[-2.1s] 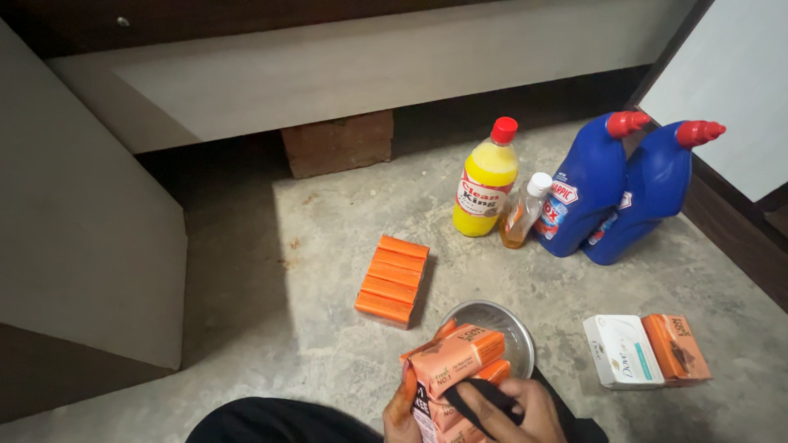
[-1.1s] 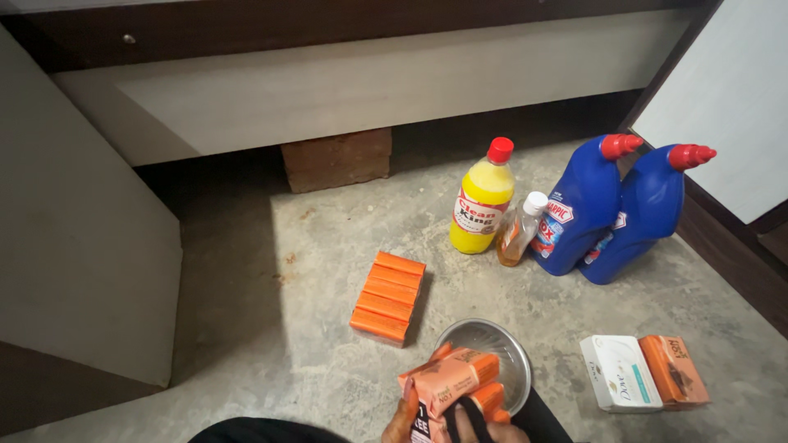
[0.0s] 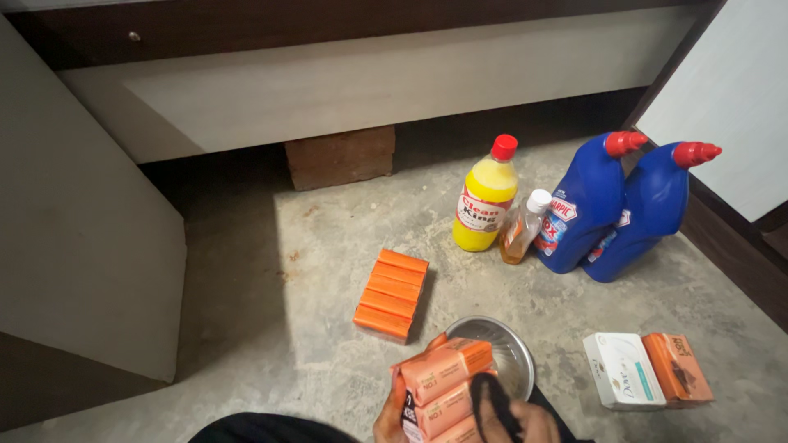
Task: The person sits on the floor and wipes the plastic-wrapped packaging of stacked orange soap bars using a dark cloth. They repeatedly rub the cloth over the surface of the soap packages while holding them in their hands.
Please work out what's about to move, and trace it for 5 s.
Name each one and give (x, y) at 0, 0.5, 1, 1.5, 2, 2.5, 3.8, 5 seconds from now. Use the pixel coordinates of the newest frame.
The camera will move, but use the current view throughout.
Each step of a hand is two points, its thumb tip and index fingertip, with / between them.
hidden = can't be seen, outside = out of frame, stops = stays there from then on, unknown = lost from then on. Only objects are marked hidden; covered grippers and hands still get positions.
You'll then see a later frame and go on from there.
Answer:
peach-orange soap multipack: (451, 400) (451, 404) (447, 402) (457, 414) (455, 413) (451, 411) (463, 428) (468, 431)
dark wiping cloth: (491, 399) (504, 391) (467, 435) (515, 409) (484, 436) (477, 435) (511, 411) (510, 401)
left hand: (395, 366)/(444, 335) (387, 369)/(440, 337) (381, 366)/(431, 335) (388, 370)/(439, 337) (404, 375)/(447, 343) (397, 373)/(440, 342) (421, 384)/(459, 357) (418, 379)/(455, 353)
right hand: (477, 407)/(492, 405) (498, 413)/(496, 386) (454, 442)/(448, 419) outside/(499, 403) outside/(476, 423) outside/(461, 432) (514, 438)/(503, 394) (524, 422)/(494, 385)

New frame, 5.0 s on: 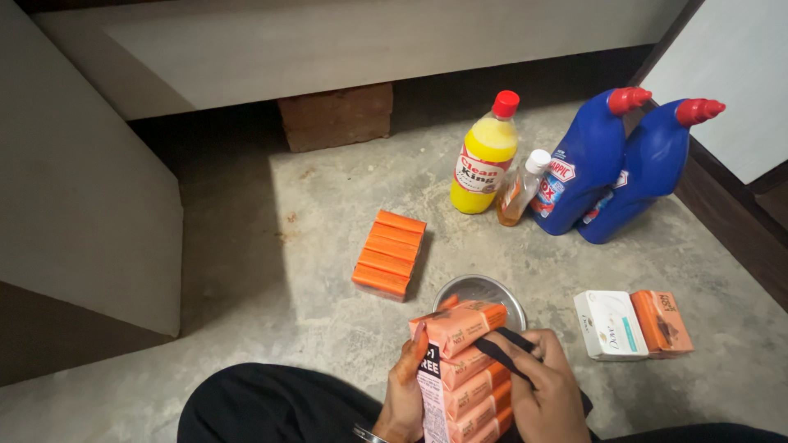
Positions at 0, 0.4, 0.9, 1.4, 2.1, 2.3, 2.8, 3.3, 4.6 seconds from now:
peach-orange soap multipack: (465, 375) (456, 366) (451, 368) (450, 369) (448, 369) (452, 369) (456, 370) (438, 361) (436, 355)
dark wiping cloth: (506, 348) (522, 350) (509, 362) (496, 372) (479, 371) (496, 351) (516, 349) (484, 370) (489, 358)
left hand: (418, 327)/(454, 304) (397, 317)/(442, 292) (402, 324)/(440, 298) (409, 329)/(440, 318) (405, 320)/(439, 292) (400, 315)/(441, 291) (396, 312)/(446, 295) (379, 311)/(428, 290) (373, 308)/(418, 286)
right hand: (519, 367)/(491, 334) (527, 369)/(511, 334) (513, 382)/(501, 345) (491, 388)/(484, 356) (491, 393)/(465, 370) (508, 371)/(483, 345) (521, 363)/(513, 336) (487, 402)/(476, 364) (498, 384)/(482, 351)

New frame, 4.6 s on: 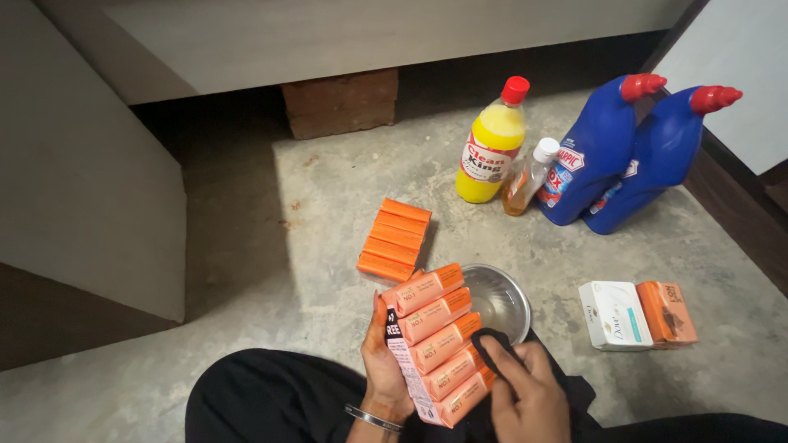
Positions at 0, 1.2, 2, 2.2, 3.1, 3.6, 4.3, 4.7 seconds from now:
peach-orange soap multipack: (440, 345) (424, 333) (420, 331) (418, 331) (412, 327) (423, 331) (441, 342) (455, 360)
dark wiping cloth: (492, 348) (456, 362) (453, 386) (469, 370) (451, 379) (461, 372) (444, 363) (490, 332)
left hand: (377, 297)/(422, 275) (360, 295)/(405, 275) (352, 296)/(398, 272) (353, 295)/(399, 273) (339, 301)/(386, 276) (353, 300)/(403, 279) (379, 301)/(426, 282) (404, 310)/(454, 287)
right hand: (502, 375)/(486, 341) (481, 399)/(449, 359) (472, 412)/(446, 386) (484, 389)/(459, 366) (455, 415)/(441, 371) (430, 417)/(446, 363) (432, 403)/(433, 364) (448, 387)/(485, 325)

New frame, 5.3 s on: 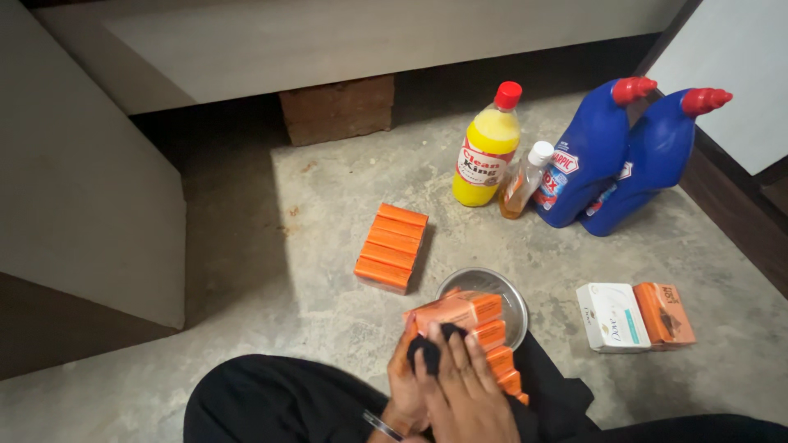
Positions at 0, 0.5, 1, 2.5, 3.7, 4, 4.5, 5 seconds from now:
peach-orange soap multipack: (465, 354) (461, 362) (456, 362) (461, 373) stops
dark wiping cloth: (436, 347) (467, 318) (484, 350) (483, 357) (471, 365) (518, 346) (466, 366) (457, 369)
left hand: (407, 325)/(434, 313) (416, 329)/(456, 307) (399, 323)/(446, 295) (412, 321)/(458, 307) (413, 323)/(460, 301) stops
right hand: (417, 402)/(423, 349) (432, 376)/(463, 310) (434, 403)/(477, 342) (475, 369)/(490, 341) (479, 393)/(461, 358) (523, 368)/(499, 334) (484, 387)/(472, 357) (474, 403)/(458, 365)

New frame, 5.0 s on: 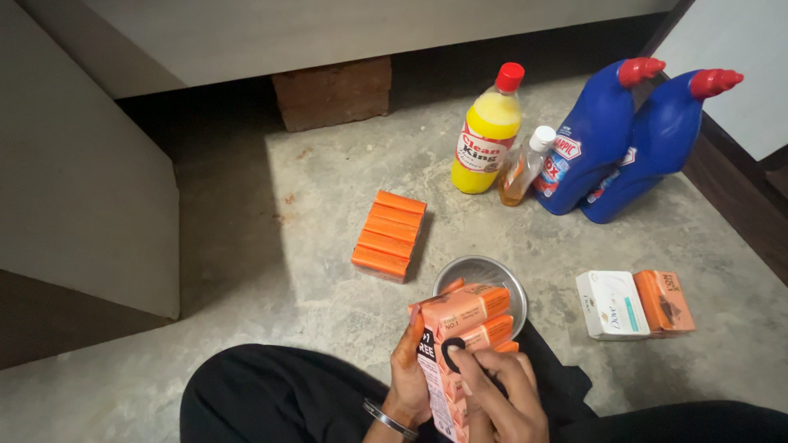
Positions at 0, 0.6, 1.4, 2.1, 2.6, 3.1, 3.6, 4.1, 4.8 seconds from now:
dark wiping cloth: (458, 356) (497, 342) (504, 335) (473, 343) (509, 316) (455, 348) (505, 319) (450, 352) (467, 329)
left hand: (411, 306)/(461, 287) (391, 296)/(452, 277) (395, 297)/(451, 278) (419, 305)/(477, 290) (415, 305)/(473, 292) (413, 304)/(469, 288) (418, 309)/(475, 291) (408, 305)/(468, 286) (433, 319)/(479, 301)
right hand: (475, 390)/(459, 352) (512, 367)/(489, 338) (522, 348)/(506, 324) (479, 370)/(461, 336) (518, 341)/(509, 308) (467, 376)/(458, 342) (512, 339)/(509, 311) (462, 374)/(453, 344) (483, 358)/(471, 324)

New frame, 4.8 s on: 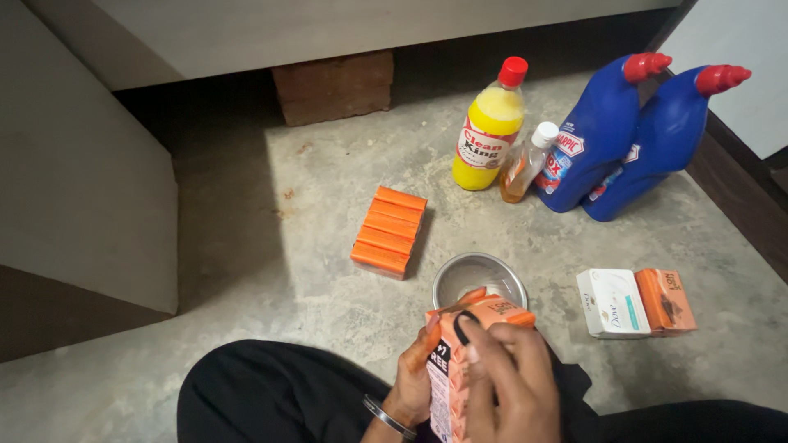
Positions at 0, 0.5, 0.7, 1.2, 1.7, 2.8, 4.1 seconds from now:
peach-orange soap multipack: (473, 372) (473, 377) (468, 372) (463, 370) (465, 366) (453, 356) (445, 351)
dark wiping cloth: (469, 329) (522, 319) (464, 347) (504, 328) (479, 341) (475, 358) (485, 339)
left hand: (434, 319)/(481, 300) (432, 317)/(482, 301) (423, 307)/(475, 292) (411, 307)/(467, 290) (417, 305)/(465, 287) (400, 298)/(449, 280) (385, 292)/(436, 274)
right hand: (484, 358)/(473, 324) (519, 345)/(519, 312) (468, 376)/(466, 343) (510, 358)/(501, 328) (503, 362)/(484, 331) (482, 380)/(459, 351) (489, 369)/(484, 339)

